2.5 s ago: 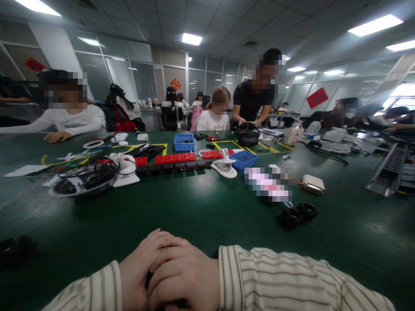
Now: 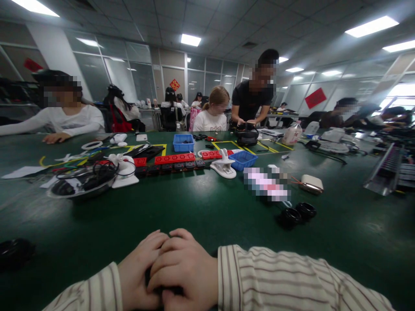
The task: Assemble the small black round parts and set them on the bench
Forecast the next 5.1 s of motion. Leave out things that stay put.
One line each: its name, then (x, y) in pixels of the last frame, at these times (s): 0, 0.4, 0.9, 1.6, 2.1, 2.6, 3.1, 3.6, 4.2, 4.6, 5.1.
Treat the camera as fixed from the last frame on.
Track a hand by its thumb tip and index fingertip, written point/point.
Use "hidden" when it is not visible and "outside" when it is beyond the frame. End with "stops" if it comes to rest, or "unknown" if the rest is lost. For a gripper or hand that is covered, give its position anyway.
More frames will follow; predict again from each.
left hand: (164, 294)/(175, 263) outside/(181, 249) (161, 290)/(179, 262) (162, 293)/(172, 267) (167, 308)/(180, 249) (161, 291)/(178, 255) (164, 288)/(181, 248) (167, 308)/(181, 255) (161, 291)/(174, 261) (167, 306)/(181, 249) (164, 290)/(175, 255)
right hand: (158, 300)/(153, 290) outside/(155, 270) (160, 299)/(154, 292) (156, 300)/(153, 283) (151, 307)/(148, 276) (159, 305)/(153, 300) (155, 293)/(150, 279) outside (151, 296)/(156, 268) outside/(146, 286) (155, 295)/(154, 276)

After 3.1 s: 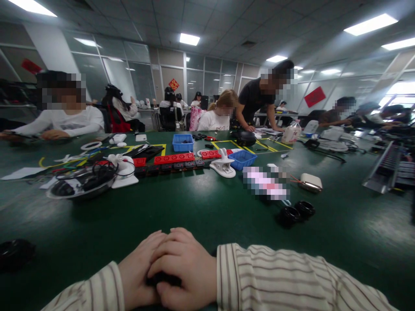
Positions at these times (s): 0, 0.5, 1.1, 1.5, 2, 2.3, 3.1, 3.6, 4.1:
left hand: (164, 287)/(180, 247) (167, 306)/(181, 254) (161, 289)/(173, 259) (167, 304)/(181, 248) (164, 288)/(175, 254) (165, 298)/(178, 252) (160, 287)/(172, 263) (166, 303)/(179, 248) (164, 290)/(173, 265)
right hand: (155, 291)/(150, 278) outside (151, 294)/(156, 267) outside/(146, 285) (155, 293)/(154, 275) outside (158, 294)/(152, 283) (148, 307)/(150, 271) (159, 299)/(154, 291)

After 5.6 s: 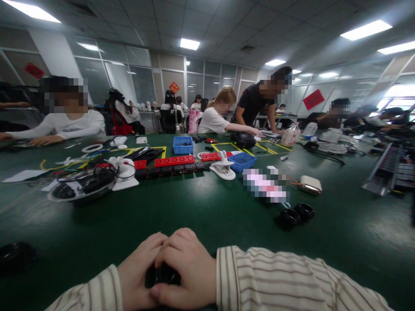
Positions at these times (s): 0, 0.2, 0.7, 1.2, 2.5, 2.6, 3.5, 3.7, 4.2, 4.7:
small black round part: (163, 276) (163, 281) (165, 284) (165, 275) (161, 278) (159, 283) (163, 289) (165, 283) (164, 290) (170, 289)
left hand: (168, 295)/(170, 268) (163, 292)/(173, 268) (172, 298)/(179, 249) (163, 285)/(176, 262) (170, 294)/(173, 257) (168, 296)/(173, 259) (167, 301)/(176, 262) (173, 300)/(174, 252) (164, 297)/(174, 270) (169, 307)/(177, 256)
right hand: (149, 301)/(158, 268) (158, 297)/(154, 288) outside/(152, 271) (159, 291)/(155, 277) (165, 275)/(156, 269) (162, 283)/(153, 277) outside outside/(150, 273) (163, 308)/(150, 303) outside/(147, 292)

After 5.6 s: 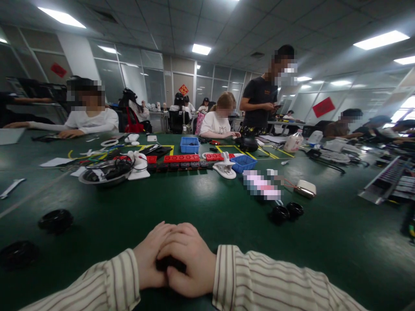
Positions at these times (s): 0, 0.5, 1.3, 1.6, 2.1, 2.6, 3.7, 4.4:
small black round part: (171, 262) (172, 250) (174, 252) (172, 251) (173, 259) (172, 260) (174, 255) (174, 267)
left hand: (170, 272)/(183, 234) (173, 266)/(180, 240) (177, 274)/(181, 234) (171, 265)/(179, 243) (175, 272)/(183, 235) (173, 270)/(185, 238) (173, 275)/(183, 234) (172, 272)/(186, 237)
right hand: (169, 274)/(160, 264) (161, 262)/(171, 241) (160, 270)/(167, 240) (163, 264)/(170, 245) (165, 276)/(163, 253) (169, 270)/(167, 262) (169, 264)/(168, 249) (169, 279)/(163, 275)

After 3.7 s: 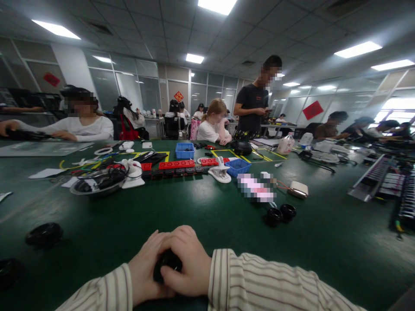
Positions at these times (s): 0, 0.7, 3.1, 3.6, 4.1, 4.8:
small black round part: (168, 264) (168, 277) hidden hidden (163, 271) (167, 270)
right hand: (162, 274)/(161, 259) (163, 289)/(156, 286) unknown

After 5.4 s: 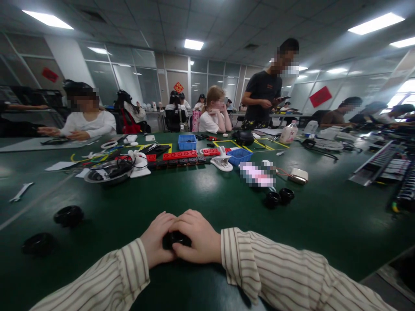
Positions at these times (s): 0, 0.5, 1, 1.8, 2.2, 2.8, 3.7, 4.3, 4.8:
small black round part: (176, 240) (176, 238) (176, 243) (176, 244) (178, 237) (175, 243) (177, 243) (177, 240) (176, 250)
left hand: (175, 249)/(182, 229) (181, 255)/(181, 225) (177, 251)/(183, 228) (175, 251)/(183, 235) (182, 261)/(183, 220) (175, 253)/(183, 233) (177, 251)/(183, 234) (181, 256)/(182, 231) (176, 260)/(186, 228)
right hand: (172, 250)/(170, 234) (166, 257)/(173, 225) (176, 251)/(166, 240) (176, 251)/(169, 246) (165, 255)/(172, 222) (175, 257)/(171, 255) (173, 251)/(170, 242) (165, 253)/(175, 230) (174, 261)/(165, 256)

